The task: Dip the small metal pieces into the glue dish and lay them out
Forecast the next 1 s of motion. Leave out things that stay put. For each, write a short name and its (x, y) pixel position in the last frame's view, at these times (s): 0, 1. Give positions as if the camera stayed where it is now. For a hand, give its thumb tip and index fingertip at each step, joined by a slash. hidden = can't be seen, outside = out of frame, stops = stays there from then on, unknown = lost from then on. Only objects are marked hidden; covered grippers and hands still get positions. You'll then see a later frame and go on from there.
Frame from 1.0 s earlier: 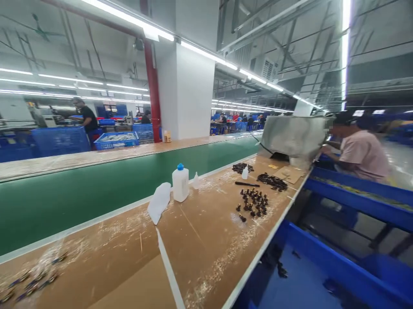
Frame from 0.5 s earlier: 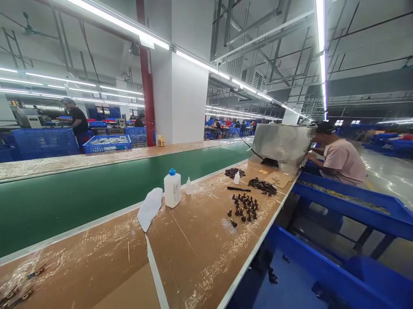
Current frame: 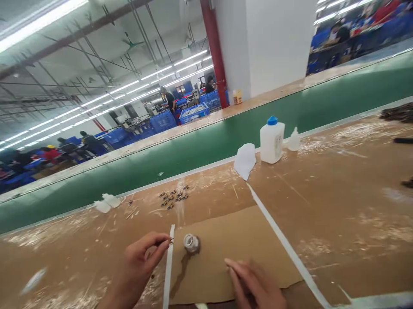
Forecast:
small metal piece: (171, 241) (192, 237)
left hand: (168, 244)/(167, 243) (189, 237)/(191, 238)

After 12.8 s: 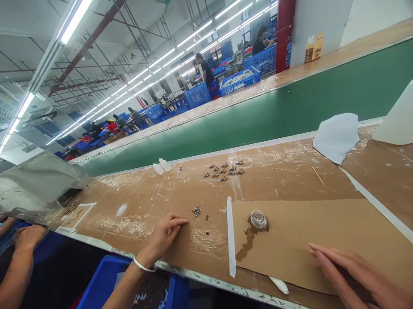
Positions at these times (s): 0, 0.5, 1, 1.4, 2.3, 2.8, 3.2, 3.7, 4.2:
small metal piece: hidden (178, 234) (186, 237) (188, 232) (247, 209) (262, 210) (262, 210) (264, 211) (214, 221)
left hand: (180, 225)/(188, 222) (175, 231)/(184, 228) (181, 240)/(185, 234) (182, 238)/(187, 233) (248, 211)/(242, 210) (263, 211)/(258, 213) (262, 212)/(256, 212) (264, 213)/(259, 214) (216, 226)/(206, 220)

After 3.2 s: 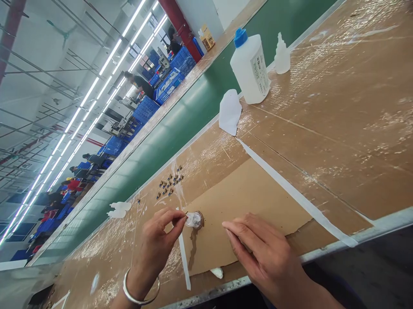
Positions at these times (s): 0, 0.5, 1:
small metal piece: (187, 215) (188, 216) (162, 248)
left hand: (185, 219)/(185, 220) (186, 219)/(186, 221) (159, 255)/(156, 251)

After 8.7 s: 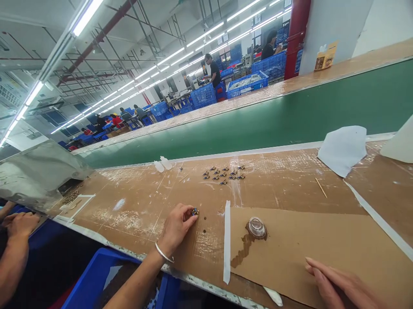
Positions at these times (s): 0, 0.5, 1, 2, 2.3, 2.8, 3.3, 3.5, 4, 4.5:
small metal piece: (194, 212) (187, 213) (198, 214) (257, 218) (266, 219) (269, 220) (270, 221) (272, 220) (206, 222) (203, 228)
left hand: (195, 215)/(194, 210) (185, 217)/(188, 213) (197, 218)/(196, 212) (254, 221)/(257, 220) (261, 220)/(265, 219) (262, 220)/(268, 220) (264, 220)/(270, 222) (267, 220)/(271, 222) (209, 228)/(200, 222) (204, 230)/(197, 228)

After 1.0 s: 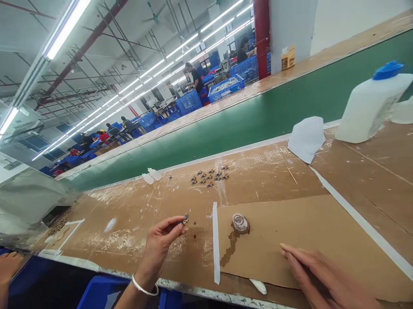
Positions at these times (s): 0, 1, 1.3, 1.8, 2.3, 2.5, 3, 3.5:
small metal piece: (185, 221) (235, 215) (244, 215) (246, 215) (247, 215) (248, 215) (193, 228) (193, 234)
left hand: (184, 225)/(183, 219) (233, 218)/(236, 216) (239, 216)/(243, 215) (240, 216)/(245, 215) (242, 215)/(247, 216) (244, 215)/(248, 216) (195, 233)/(188, 229) (193, 236)/(187, 235)

